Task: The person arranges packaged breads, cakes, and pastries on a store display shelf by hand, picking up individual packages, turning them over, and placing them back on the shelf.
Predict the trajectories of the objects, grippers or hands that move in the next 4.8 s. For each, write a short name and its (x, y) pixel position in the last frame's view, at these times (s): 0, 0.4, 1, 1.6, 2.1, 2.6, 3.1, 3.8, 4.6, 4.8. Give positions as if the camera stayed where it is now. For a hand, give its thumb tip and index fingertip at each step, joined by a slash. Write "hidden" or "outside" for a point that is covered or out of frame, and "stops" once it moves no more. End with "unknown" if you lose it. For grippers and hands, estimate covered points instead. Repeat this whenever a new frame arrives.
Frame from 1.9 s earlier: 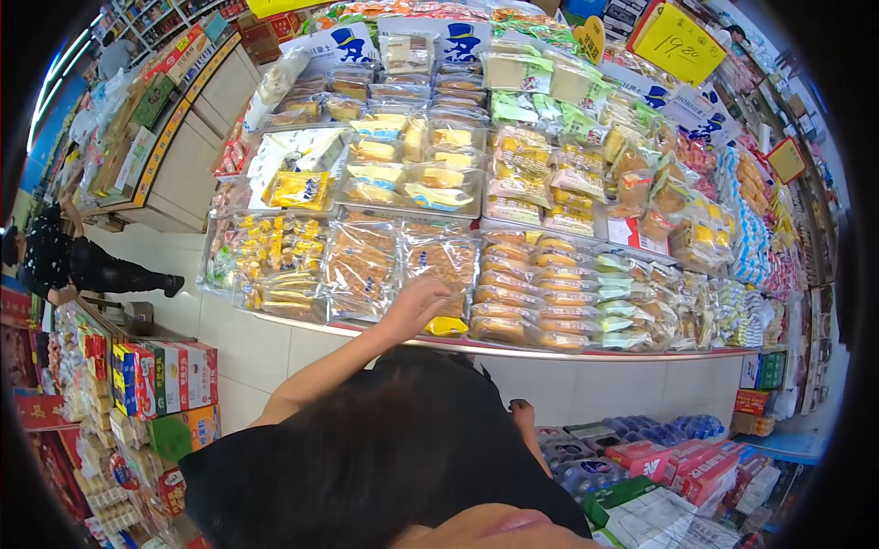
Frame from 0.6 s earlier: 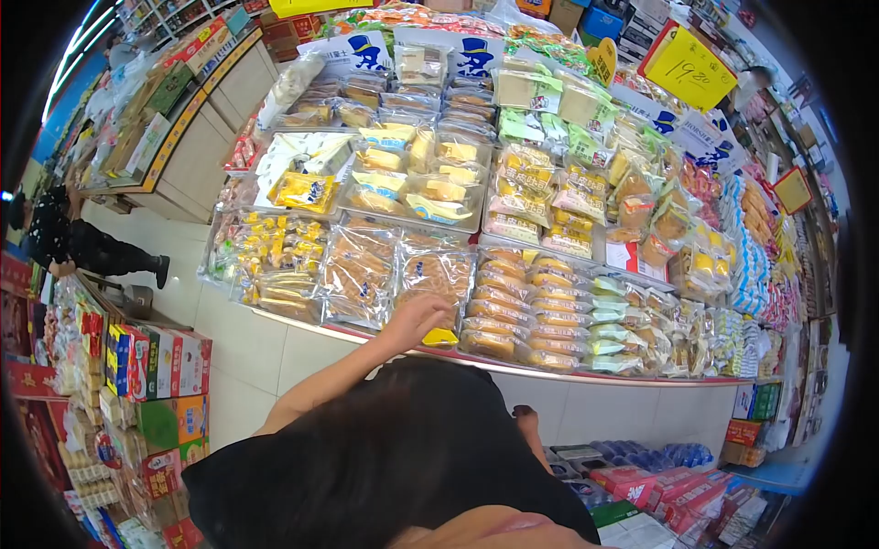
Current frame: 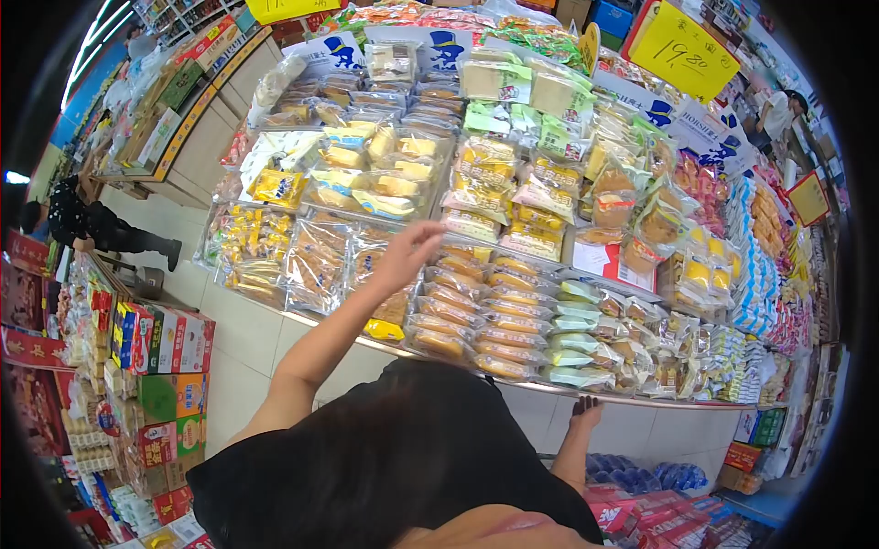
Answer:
green-and-white toast package: (560, 93) (560, 93) (564, 97) (565, 98) (573, 94) (558, 123) stops
green-and-white toast packages: (494, 81) (494, 81) (494, 81) (494, 81) (494, 81) (494, 81) (503, 80) (500, 81) (509, 77) (521, 67)
left hand: (438, 244)/(441, 235) (484, 129)/(478, 118) (555, 90)/(550, 65) (554, 107)/(552, 75) (572, 91)/(565, 72) (555, 73)/(549, 51) (501, 71)/(482, 62) (492, 73)/(468, 49) (490, 80)/(476, 44) (533, 108)/(536, 76)
right hand: (603, 400)/(596, 394) (634, 397)/(625, 385) (632, 395)/(624, 383) (633, 394)/(626, 379) (630, 398)/(622, 384) (632, 397)/(620, 385) (634, 390)/(625, 380) (636, 379)/(627, 371) stops

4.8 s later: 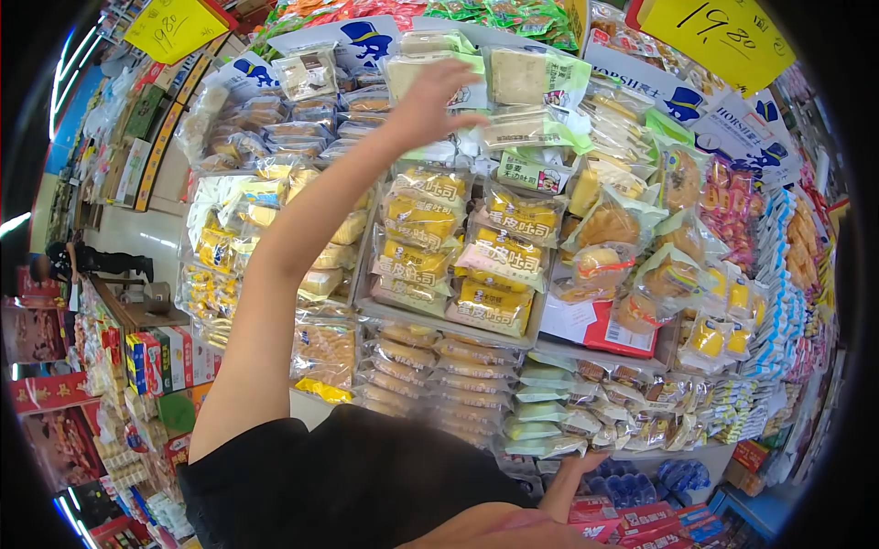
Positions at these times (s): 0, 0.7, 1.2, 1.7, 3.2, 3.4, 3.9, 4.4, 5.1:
green-and-white toast package: (533, 129) (545, 94) (544, 98) (543, 51) (530, 88) stops
green-and-white toast packages: (434, 78) (434, 78) (434, 78) (434, 78) (434, 78) (434, 78) (435, 81) (433, 67) (443, 60)
left hand: (480, 124)/(480, 73) (539, 97)/(540, 51) (542, 120)/(541, 72) (545, 54)/(524, 33) (528, 108)/(481, 73) (490, 119)/(467, 80) (417, 86)/(421, 51) (411, 100)/(414, 68) (432, 74)/(441, 26)

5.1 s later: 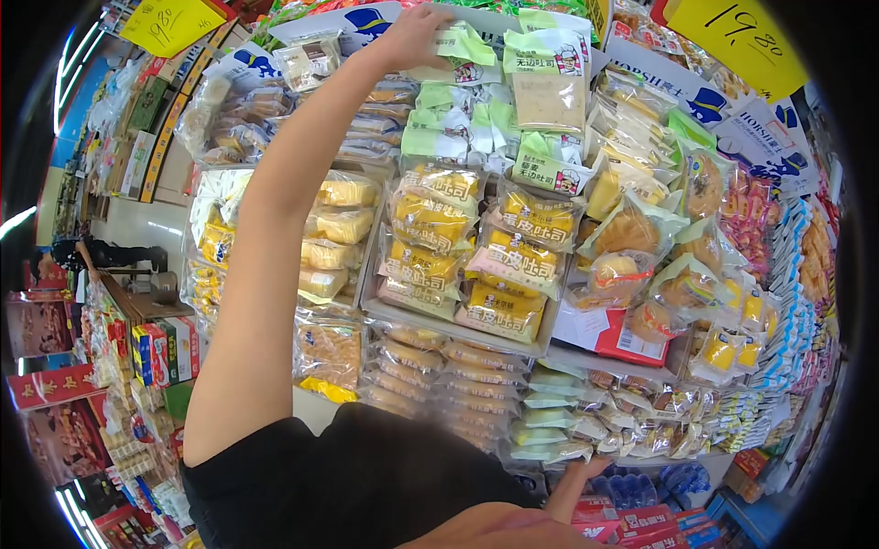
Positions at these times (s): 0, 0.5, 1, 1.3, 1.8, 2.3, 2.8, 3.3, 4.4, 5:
green-and-white toast packages: (455, 49) (426, 35) (455, 55) (460, 53) (464, 54) (447, 61) (454, 60) (468, 57) (451, 60) (451, 60)
left hand: (443, 64)/(452, 14) (427, 51)/(416, 21) (462, 51)/(451, 36) (461, 43)/(454, 30) (454, 39)/(449, 37) (476, 70)/(415, 36) (458, 74)/(429, 57) (462, 65)/(426, 50) (224, 202)/(234, 192) (194, 202)/(202, 192)
right hand: (612, 449)/(611, 432) (611, 448)/(609, 434) (612, 450)/(608, 435) (613, 452)/(609, 435) (609, 446)/(606, 434) (611, 446)/(606, 433) (607, 445)/(605, 439) (615, 445)/(611, 431) (614, 419)/(622, 414) (598, 422)/(610, 420)

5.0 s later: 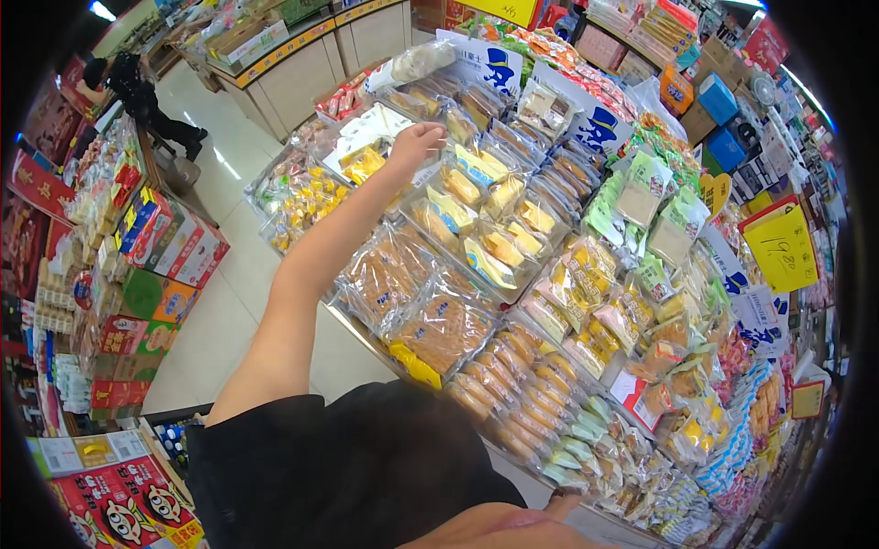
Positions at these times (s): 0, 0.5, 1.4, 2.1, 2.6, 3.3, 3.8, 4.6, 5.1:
white bread package with brown label: (545, 110) (545, 110) (546, 112) (546, 109) (522, 99) (562, 124) (601, 140) (591, 144) (590, 143)
left hand: (439, 130)/(445, 129) (508, 113)/(509, 111) (532, 111)/(524, 100) (536, 102)/(533, 101) (537, 104)/(551, 114) (550, 116)/(550, 120) (591, 137)/(590, 134) (576, 138)/(571, 123) (511, 145)/(512, 135)
right hand: (578, 476)/(584, 479) (565, 468)/(571, 471) (551, 486)/(558, 491) stops

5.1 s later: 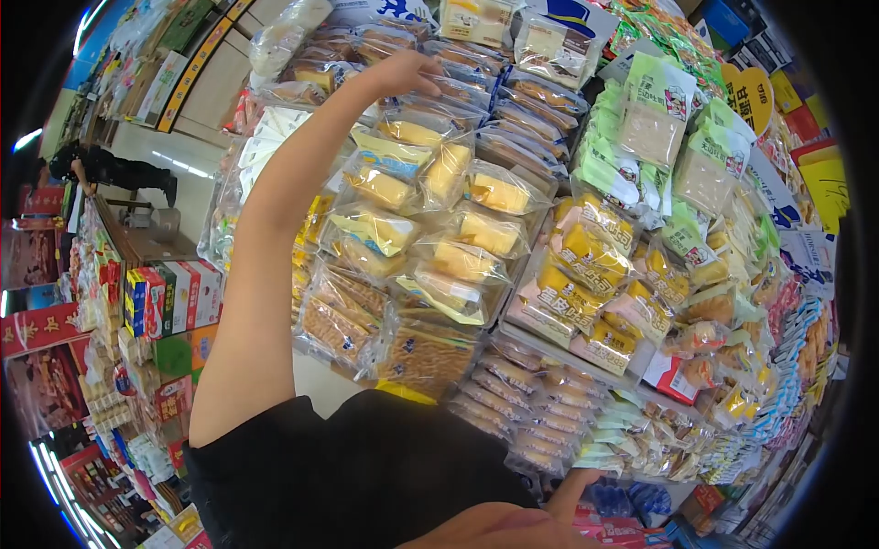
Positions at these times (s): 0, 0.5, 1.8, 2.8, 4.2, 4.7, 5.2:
blue-edged pastry package: (460, 74) (459, 78) (455, 44) (468, 41) (453, 44) (465, 58) (445, 65)
left hand: (438, 92)/(437, 74) (437, 91)/(441, 68) (434, 52)/(429, 33) (454, 35)/(455, 22) (437, 31)/(442, 27) (450, 40)/(464, 26) (411, 159)/(414, 146)

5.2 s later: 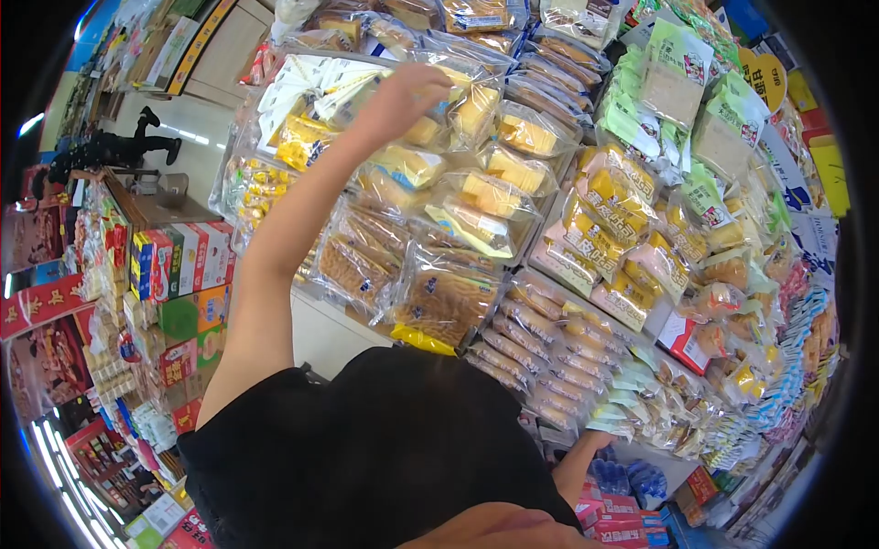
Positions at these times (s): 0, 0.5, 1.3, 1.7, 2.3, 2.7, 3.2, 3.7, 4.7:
yellow cake in clear wrapper: (474, 110) (474, 110) (473, 124) (465, 110) (471, 125) (472, 133) stops
left hand: (444, 94)/(447, 83) (449, 147)/(451, 136) (471, 98)/(463, 95) (459, 68)/(447, 70) (476, 90)/(476, 70) (435, 124)/(428, 110) (468, 159)/(477, 125) (445, 150)/(452, 141) (460, 236)/(477, 215)

